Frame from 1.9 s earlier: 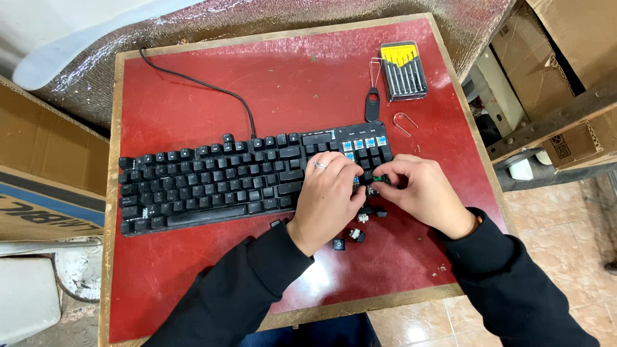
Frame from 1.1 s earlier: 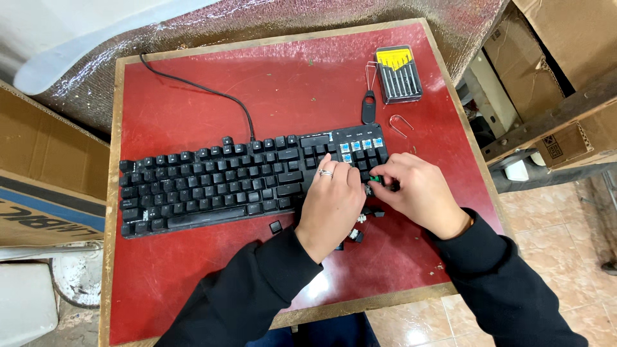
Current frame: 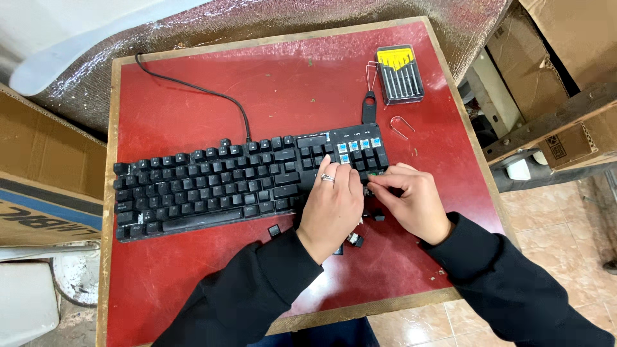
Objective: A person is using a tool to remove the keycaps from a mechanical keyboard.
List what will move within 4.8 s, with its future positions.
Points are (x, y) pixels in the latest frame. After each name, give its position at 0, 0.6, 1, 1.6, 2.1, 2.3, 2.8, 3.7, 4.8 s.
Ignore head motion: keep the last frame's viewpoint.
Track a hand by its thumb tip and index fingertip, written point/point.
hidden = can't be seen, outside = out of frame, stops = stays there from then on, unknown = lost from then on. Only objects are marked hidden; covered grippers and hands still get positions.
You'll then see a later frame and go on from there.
left hand: (362, 185)/(356, 171) (359, 184)/(351, 172) (361, 182)/(358, 167) (343, 208)/(344, 198) (345, 179)/(346, 167) (346, 157)/(351, 146) (348, 165)/(353, 147) (372, 170)/(372, 144) (377, 166)/(370, 147)
right hand: (374, 183)/(368, 187) (371, 184)/(364, 184) (368, 186)/(365, 190) (379, 177)/(375, 179) (381, 167)/(376, 159) (380, 156)/(371, 135) (378, 170)/(375, 143) (383, 164)/(382, 149) (384, 167)/(382, 150)

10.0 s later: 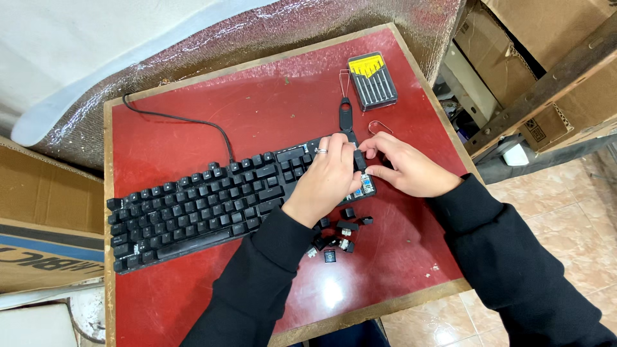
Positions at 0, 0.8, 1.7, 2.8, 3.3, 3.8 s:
left hand: (357, 174)/(350, 151) (358, 173)/(349, 150) (357, 172)/(348, 152) (346, 175)/(339, 157) (324, 167)/(332, 156) (356, 177)/(349, 153)

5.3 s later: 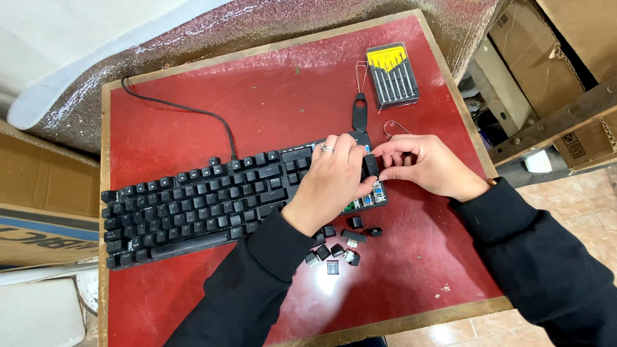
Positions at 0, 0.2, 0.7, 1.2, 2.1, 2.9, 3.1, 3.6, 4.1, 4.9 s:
long black keycap: (371, 165) (371, 165) (371, 164) (371, 164) (371, 164) (371, 167) (370, 166) (370, 165) (368, 157) (336, 233)
left hand: (370, 175)/(359, 157) (370, 175)/(359, 156) (371, 175)/(361, 156) (371, 175)/(360, 156) (370, 176)/(362, 154) (365, 178)/(364, 155) (365, 178)/(363, 155) (366, 176)/(361, 154) (369, 171)/(363, 144) (328, 253)/(321, 215)
right hand: (379, 178)/(376, 162) (379, 176)/(377, 162) (378, 173)/(379, 161) (380, 173)/(376, 158) (380, 174)/(377, 158) (381, 177)/(375, 159) (385, 174)/(374, 160) (384, 159)/(372, 161) (380, 156)/(370, 159) (384, 170)/(375, 157)

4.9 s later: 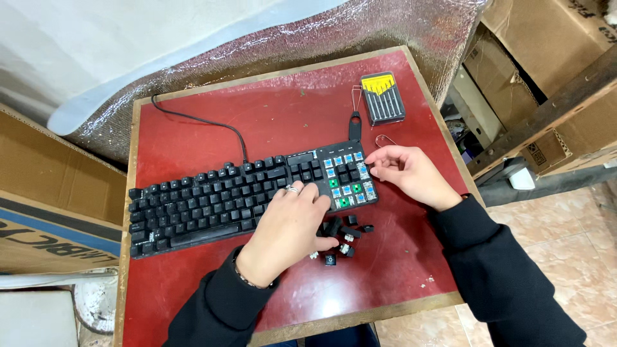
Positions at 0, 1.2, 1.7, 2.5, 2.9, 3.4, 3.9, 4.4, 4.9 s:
left hand: (325, 243)/(320, 211) (293, 232)/(288, 212) (295, 227)/(289, 211) (347, 184)/(346, 167) (346, 182)/(348, 173) (350, 179)/(346, 172) (339, 184)/(337, 176) (334, 177)/(337, 166) (334, 173)/(333, 168)
right hand: (374, 174)/(366, 163) (360, 184)/(363, 173) (355, 182)/(359, 170) (359, 181)/(364, 171) (360, 181)/(362, 171) (368, 171)/(363, 172) (369, 173)/(363, 166) (368, 161)/(357, 159) (349, 159)/(351, 167)

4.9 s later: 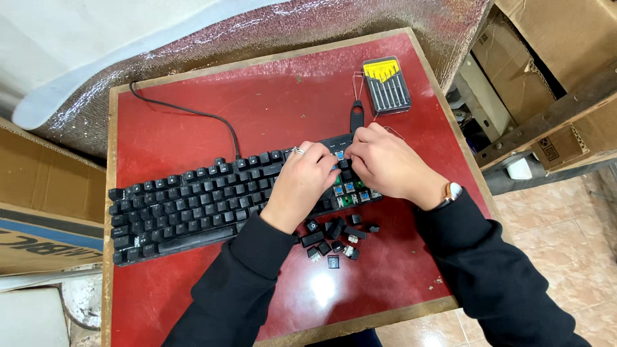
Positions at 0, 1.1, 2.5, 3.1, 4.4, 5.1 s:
U-shaped metal switch puller: (392, 131) (392, 131) (392, 131) (392, 131) (379, 122) (373, 126)
left hand: (335, 170)/(334, 164) (332, 169)/(330, 168) (333, 173)/(331, 174) (334, 176)/(332, 176) (335, 169)/(341, 156) (294, 253)/(297, 233)
right hand: (351, 154)/(353, 163) (351, 150)/(353, 159) (346, 147)/(355, 160) (349, 145)/(357, 158) (383, 126)/(378, 133) (369, 123)/(371, 132)

